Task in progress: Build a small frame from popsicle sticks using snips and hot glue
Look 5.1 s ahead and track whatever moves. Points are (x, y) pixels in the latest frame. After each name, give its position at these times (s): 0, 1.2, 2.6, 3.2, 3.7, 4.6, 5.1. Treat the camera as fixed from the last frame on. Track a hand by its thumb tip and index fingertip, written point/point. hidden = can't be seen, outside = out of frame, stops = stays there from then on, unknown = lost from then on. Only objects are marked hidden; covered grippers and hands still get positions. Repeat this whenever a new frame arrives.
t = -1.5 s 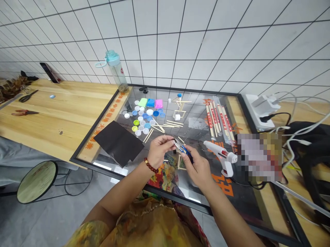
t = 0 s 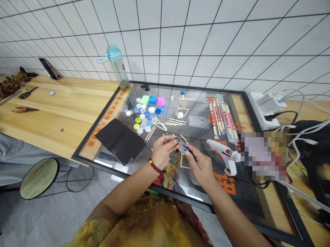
blue thread snips: (186, 149) (188, 149) (188, 149) (188, 149) (191, 149) (185, 139) (186, 140)
small black piece: (177, 140) (178, 140) (178, 140) (179, 140) (178, 140) (178, 131) (182, 132)
left hand: (179, 140)/(174, 138) (181, 141)/(175, 137) (180, 141)/(175, 137) (181, 141)/(177, 137) (180, 140)/(177, 137) (179, 128)/(177, 130) (184, 132)/(180, 132)
right hand: (186, 153)/(183, 146) (188, 153)/(184, 147) (189, 153)/(185, 148) (189, 153)/(186, 148) (189, 152)/(188, 147) (185, 139)/(184, 141) (184, 141)/(186, 144)

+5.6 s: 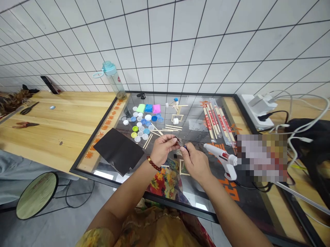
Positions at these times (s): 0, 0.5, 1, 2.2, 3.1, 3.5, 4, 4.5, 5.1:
blue thread snips: (184, 146) (183, 146) (183, 146) (183, 145) (184, 146) (182, 146) (182, 145) (183, 145) (194, 145)

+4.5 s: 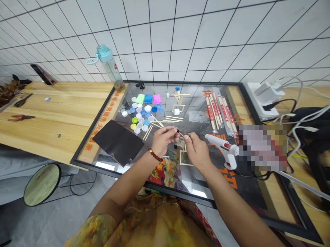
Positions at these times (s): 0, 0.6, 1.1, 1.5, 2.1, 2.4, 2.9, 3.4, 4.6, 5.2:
blue thread snips: (184, 136) (195, 135) (194, 135) (184, 144) (170, 156) (167, 164) (170, 170) stops
small black piece: (178, 130) (182, 135) (182, 134) (178, 131) (147, 116) (153, 117) (163, 122) (167, 124) (172, 128) (170, 129)
short wooden stick: hidden hidden hidden hidden (173, 135) (173, 135) (173, 135) (174, 139) (183, 95) (176, 129)
left hand: (179, 129)/(177, 129) (183, 133)/(182, 133) (185, 135)/(182, 134) (180, 130)/(177, 131) (150, 114)/(148, 116) (156, 118)/(153, 117) (165, 122)/(163, 121) (168, 125)/(167, 124) (173, 127)/(172, 127) (173, 127)/(171, 126)
right hand: (185, 136)/(185, 141) (185, 135)/(185, 138) (186, 135)/(186, 138) (189, 133)/(184, 138) (172, 158)/(172, 153) (166, 167)/(168, 163) (175, 147)/(171, 145) (177, 142)/(173, 142) (182, 98)/(193, 94) (179, 127)/(180, 126)

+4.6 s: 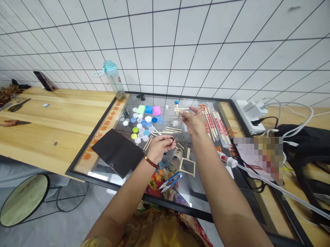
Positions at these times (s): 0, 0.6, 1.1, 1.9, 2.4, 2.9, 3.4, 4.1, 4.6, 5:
small black piece: (173, 139) (171, 140) (174, 142) (176, 144) (178, 145) (178, 144) (178, 145) (181, 146) stops
short wooden stick: (183, 109) (177, 141) (181, 143) (180, 146) (183, 146) (183, 146) (182, 147) (183, 146) (184, 147) (186, 145)
left hand: (174, 139)/(172, 138) (173, 139)/(172, 137) (177, 142)/(175, 141) (178, 144)/(176, 142) (182, 149)/(179, 144) (182, 148)/(178, 142) (180, 146)/(178, 140) (181, 149)/(183, 141) (182, 147)/(183, 140) (184, 147)/(184, 145)
right hand: (181, 112)/(191, 108) (180, 139)/(180, 138) (185, 143)/(184, 142) (181, 148)/(178, 145) (182, 147)/(180, 147) (182, 146)/(180, 147) (183, 147)/(180, 148) (184, 146)/(183, 148) stops

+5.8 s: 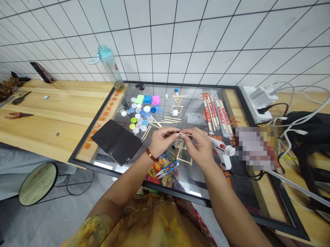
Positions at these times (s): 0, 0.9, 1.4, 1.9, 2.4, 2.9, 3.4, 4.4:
short wooden stick: (185, 134) (181, 133) (182, 133) (180, 133) (180, 134) (180, 133) (178, 134) (178, 136)
left hand: (180, 135)/(179, 130) (177, 132)/(175, 129) (176, 131)/(176, 129) (177, 133)/(176, 130) (177, 133)/(176, 130) (176, 132)/(175, 131) (173, 132)/(173, 132) (175, 134)/(174, 134)

